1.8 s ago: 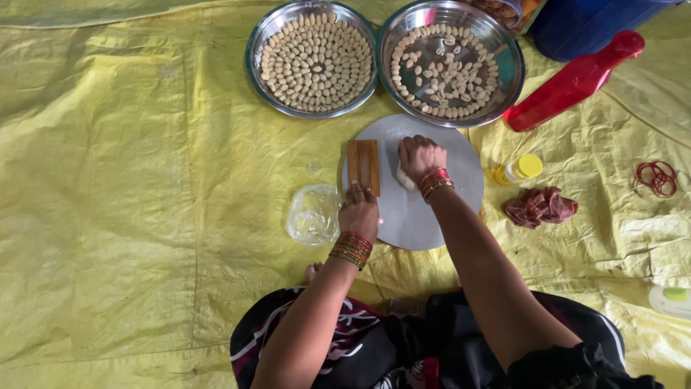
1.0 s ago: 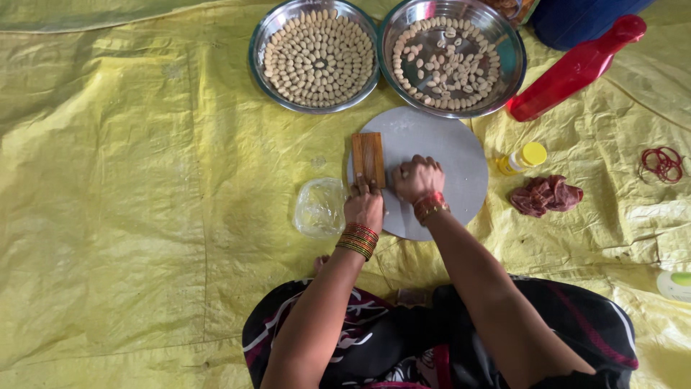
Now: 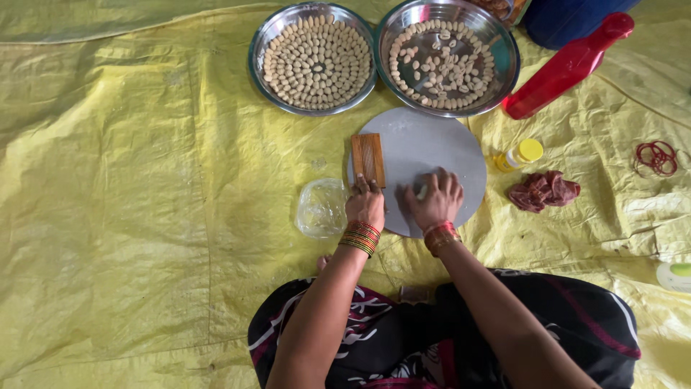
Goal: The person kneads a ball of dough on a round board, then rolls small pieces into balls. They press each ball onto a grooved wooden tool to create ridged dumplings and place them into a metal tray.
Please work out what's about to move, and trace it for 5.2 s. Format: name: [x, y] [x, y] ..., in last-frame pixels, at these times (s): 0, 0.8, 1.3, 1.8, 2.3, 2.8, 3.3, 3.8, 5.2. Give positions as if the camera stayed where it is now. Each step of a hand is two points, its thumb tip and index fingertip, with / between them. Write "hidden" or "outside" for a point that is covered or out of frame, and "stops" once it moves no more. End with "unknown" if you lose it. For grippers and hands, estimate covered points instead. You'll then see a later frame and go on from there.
ball of dough: [425, 190] [425, 164] [421, 195] [416, 158] [428, 188] [410, 174] [417, 156] [432, 194] [432, 188]
right hand: [411, 186]/[430, 175] [421, 144]/[424, 135] [409, 200]/[410, 181] [409, 136]/[411, 148] [417, 205]/[409, 185] [392, 167]/[400, 172] [410, 128]/[412, 130] [429, 204]/[432, 180] [422, 191]/[438, 170]

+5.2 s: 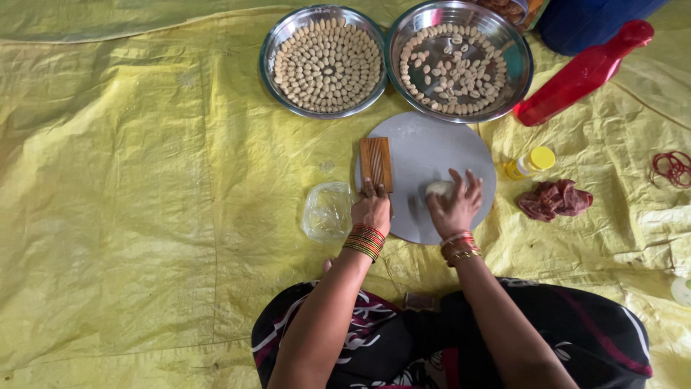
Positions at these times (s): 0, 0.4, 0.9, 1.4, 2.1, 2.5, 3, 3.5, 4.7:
ball of dough: [441, 192] [431, 152] [434, 167] [421, 178] [419, 156] [438, 197] [423, 155] [433, 167] [424, 158]
left hand: [379, 214]/[378, 182] [377, 200]/[374, 180] [380, 208]/[375, 185] [377, 209]/[375, 181] [376, 199]/[377, 177] [381, 212]/[380, 182] [379, 200]/[371, 181] [374, 203]/[377, 188] [390, 220]/[380, 194]
right hand: [430, 195]/[447, 174] [421, 142]/[426, 148] [428, 162]/[423, 153] [407, 176]/[426, 163] [407, 146]/[414, 137] [428, 204]/[436, 186] [409, 144]/[412, 158] [426, 155]/[421, 142] [422, 130]/[425, 133]

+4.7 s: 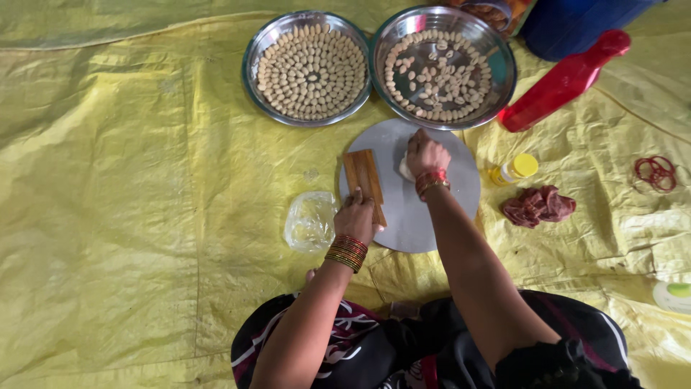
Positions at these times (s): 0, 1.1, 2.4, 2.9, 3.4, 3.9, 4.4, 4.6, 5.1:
ball of dough: [415, 165] [426, 157] [421, 160] [423, 197] [420, 174] [418, 161] [423, 199] [418, 185] [419, 156]
right hand: [412, 138]/[415, 140] [419, 131]/[423, 131] [411, 137]/[414, 141] [420, 205]/[418, 188] [403, 165]/[409, 171] [411, 138]/[413, 138] [422, 201]/[426, 188] [402, 175]/[408, 179] [414, 134]/[415, 142]

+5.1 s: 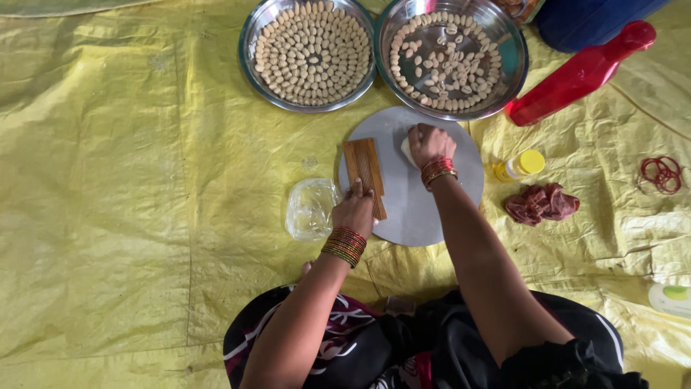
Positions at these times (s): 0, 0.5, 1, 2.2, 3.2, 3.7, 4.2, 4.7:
ball of dough: [419, 149] [439, 197] [420, 155] [416, 171] [431, 200] [413, 158] [423, 182] [420, 171]
right hand: [414, 127]/[416, 135] [448, 194]/[459, 179] [408, 144]/[411, 151] [399, 159]/[403, 172] [442, 197]/[443, 182] [407, 131]/[409, 144] [428, 183]/[421, 172] [403, 162]/[409, 165]

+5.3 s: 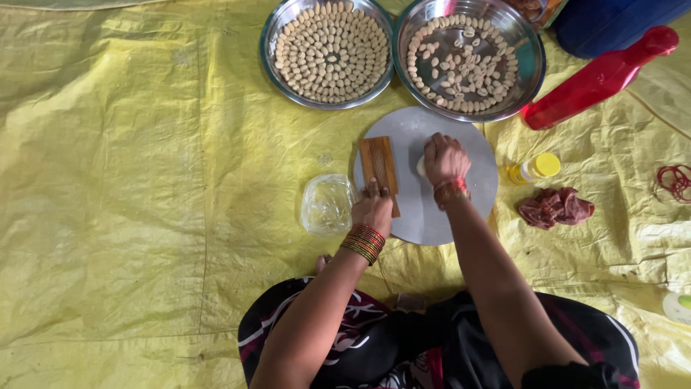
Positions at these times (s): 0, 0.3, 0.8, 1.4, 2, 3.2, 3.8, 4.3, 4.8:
ball of dough: [433, 164] [444, 201] [427, 160] [433, 172] [429, 169] [427, 174] [437, 158] [441, 190] [425, 154]
right hand: [432, 143]/[432, 142] [452, 197]/[454, 179] [417, 143]/[422, 148] [432, 161]/[428, 152] [416, 162]/[420, 166] [411, 162]/[418, 170] [424, 138]/[426, 138] [424, 182]/[445, 174] [417, 130]/[419, 139]

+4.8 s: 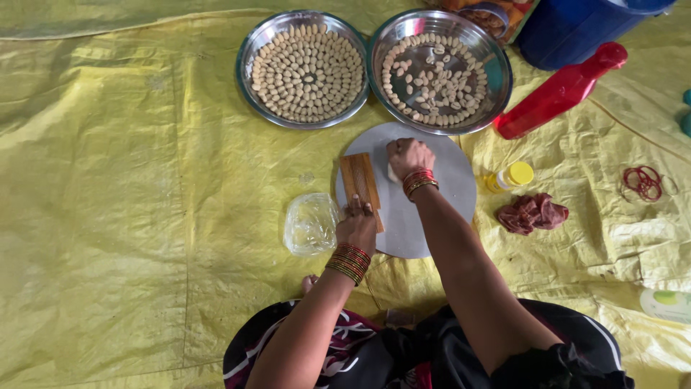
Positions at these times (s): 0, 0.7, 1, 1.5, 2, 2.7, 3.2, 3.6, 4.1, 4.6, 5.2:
ball of dough: [403, 166] [415, 210] [414, 184] [417, 167] [429, 215] [401, 178] [416, 215] [412, 198] [414, 178] [417, 217] [412, 175]
right hand: [393, 143]/[395, 152] [410, 207]/[412, 191] [391, 167]/[398, 186] [417, 141]/[410, 139] [422, 223]/[438, 196] [393, 149]/[394, 162] [423, 222]/[418, 202] [398, 189]/[403, 195] [418, 154]/[417, 159] [403, 213]/[415, 204] [410, 150]/[410, 155]

